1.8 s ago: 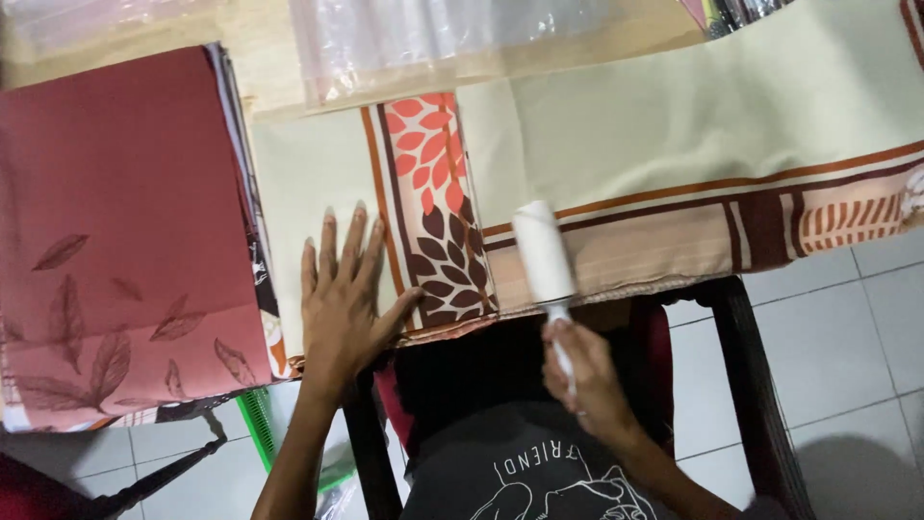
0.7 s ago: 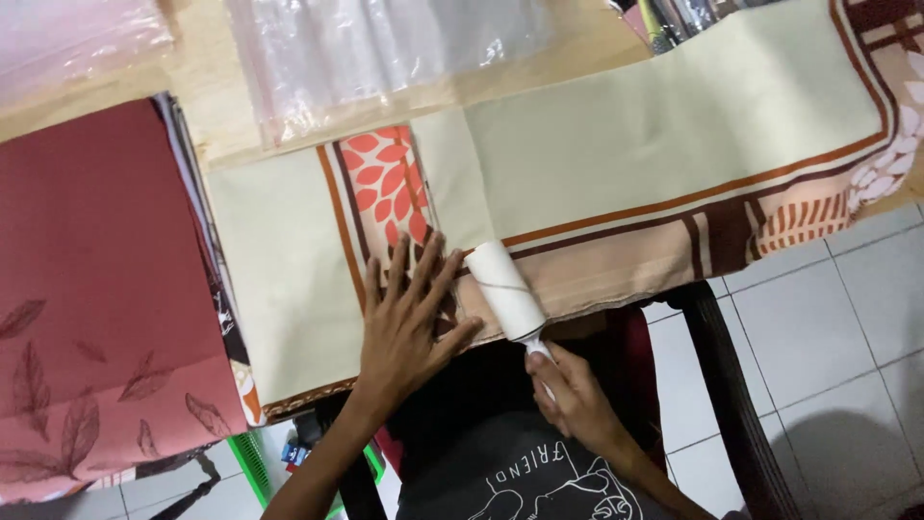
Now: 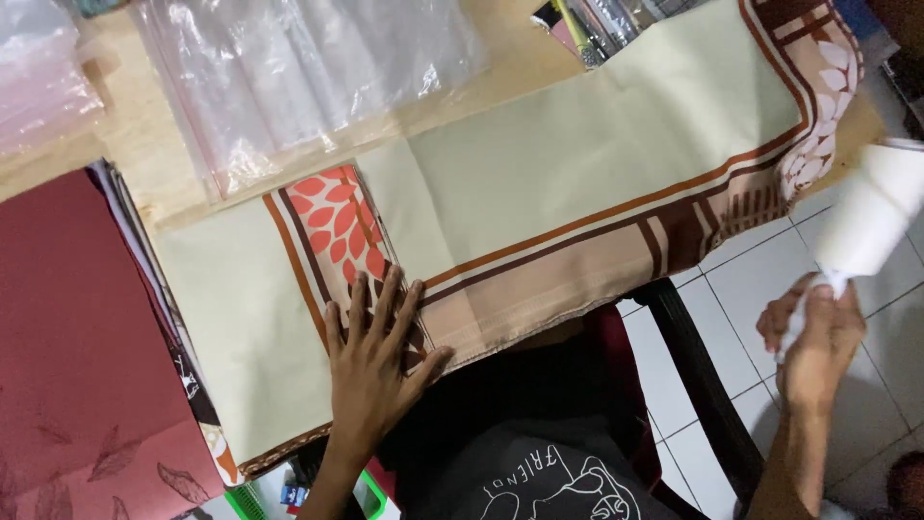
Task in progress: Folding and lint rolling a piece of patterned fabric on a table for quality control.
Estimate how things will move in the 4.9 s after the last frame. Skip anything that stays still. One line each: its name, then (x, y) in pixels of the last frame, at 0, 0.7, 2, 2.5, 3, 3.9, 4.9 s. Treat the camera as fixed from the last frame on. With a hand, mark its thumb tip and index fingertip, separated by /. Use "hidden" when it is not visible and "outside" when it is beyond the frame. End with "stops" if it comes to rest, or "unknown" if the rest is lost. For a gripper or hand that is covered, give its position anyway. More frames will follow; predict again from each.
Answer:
white lint roller: (859, 238) (533, 304) (899, 64) outside outside hidden (339, 211)
cream fabric with leaf-patterned border: (541, 217) (541, 217) (536, 199) (529, 207) (530, 208) (533, 205) (524, 230)
left hand: (452, 352)/(421, 280) (454, 350)/(406, 277) (587, 310)/(637, 277) (639, 280)/(659, 271) (683, 279)/(674, 222) (672, 265)/(660, 191) (456, 386)/(457, 322)
right hand: (816, 285)/(791, 294) (561, 359)/(548, 364) (843, 108)/(834, 115) (865, 88)/(870, 86) (889, 71)/(908, 61) unknown

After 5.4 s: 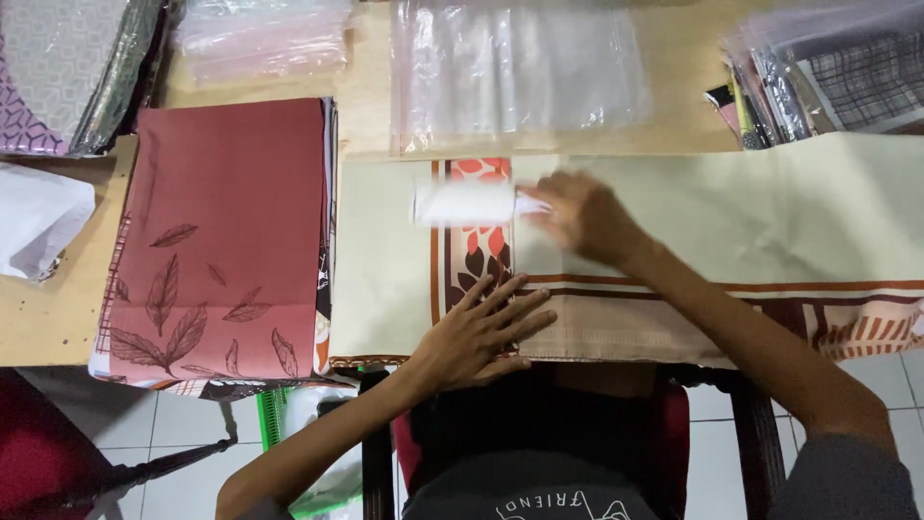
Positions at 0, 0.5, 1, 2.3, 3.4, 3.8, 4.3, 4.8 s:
white lint roller: (481, 204) (468, 156) (528, 137) (460, 129) (483, 208) (514, 97) (449, 197) (516, 137)
left hand: (534, 370)/(559, 315) (533, 370)/(557, 317) (535, 370)/(558, 316) (356, 167)/(357, 166) (485, 350)/(499, 289) (442, 270)/(436, 216) (403, 198)/(387, 163) (433, 254)/(425, 200)
right hand: (530, 213)/(521, 192) (506, 171)/(500, 152) (570, 168)/(571, 146) (503, 163)/(504, 158) (523, 216)/(521, 197) (538, 153)/(542, 127) (476, 247)/(465, 251) (546, 192)/(546, 168)

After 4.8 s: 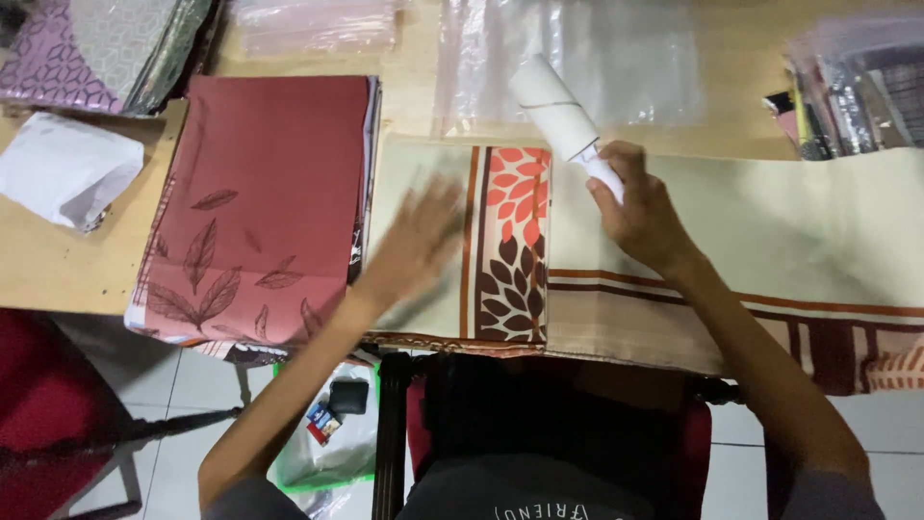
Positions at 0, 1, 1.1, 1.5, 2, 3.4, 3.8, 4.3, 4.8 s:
white lint roller: (566, 126) (445, 84) (420, 155) (405, 153) (417, 140) (457, 328) (562, 331) (697, 367) (590, 351)
left hand: (468, 239)/(465, 184) (444, 312)/(452, 253) (437, 310)/(452, 255) (436, 318)/(453, 268) (388, 155)/(407, 141) (408, 276)/(427, 241) (457, 294)/(455, 245) (462, 294)/(460, 242) (542, 339)/(537, 274)
right hand: (590, 185)/(594, 160) (486, 131)/(478, 107) (472, 181)/(460, 158) (451, 167)/(439, 153) (465, 172)/(455, 152) (468, 367)/(449, 377) (569, 373)/(543, 383) (699, 416)/(664, 421) (598, 399)/(575, 411)

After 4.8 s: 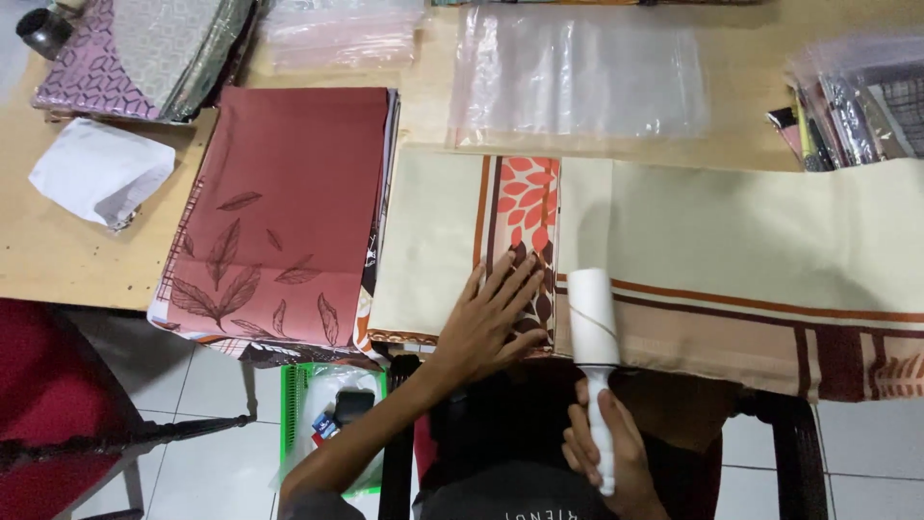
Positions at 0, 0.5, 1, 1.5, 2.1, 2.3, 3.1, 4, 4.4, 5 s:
white lint roller: (595, 347) (649, 350) (735, 333) (527, 237) (498, 160) (427, 230) (440, 98) (433, 173) (424, 274) (503, 323)
left hand: (548, 334)/(544, 271) (546, 333)/(543, 269) (550, 322)/(550, 264) (570, 372)/(604, 323) (509, 332)/(534, 270) (481, 326)/(496, 274) (478, 325)/(495, 277) (430, 165)/(447, 170) (441, 146)/(449, 140) (454, 256)/(458, 218)
right hand: (603, 393)/(579, 406) (653, 390)/(631, 404) (735, 386)/(691, 370) (578, 248)/(566, 225) (545, 190)/(534, 157) (480, 229)/(462, 209) (482, 126)/(475, 106) (488, 188)/(476, 165) (478, 285)/(478, 279) (495, 379)/(489, 383)

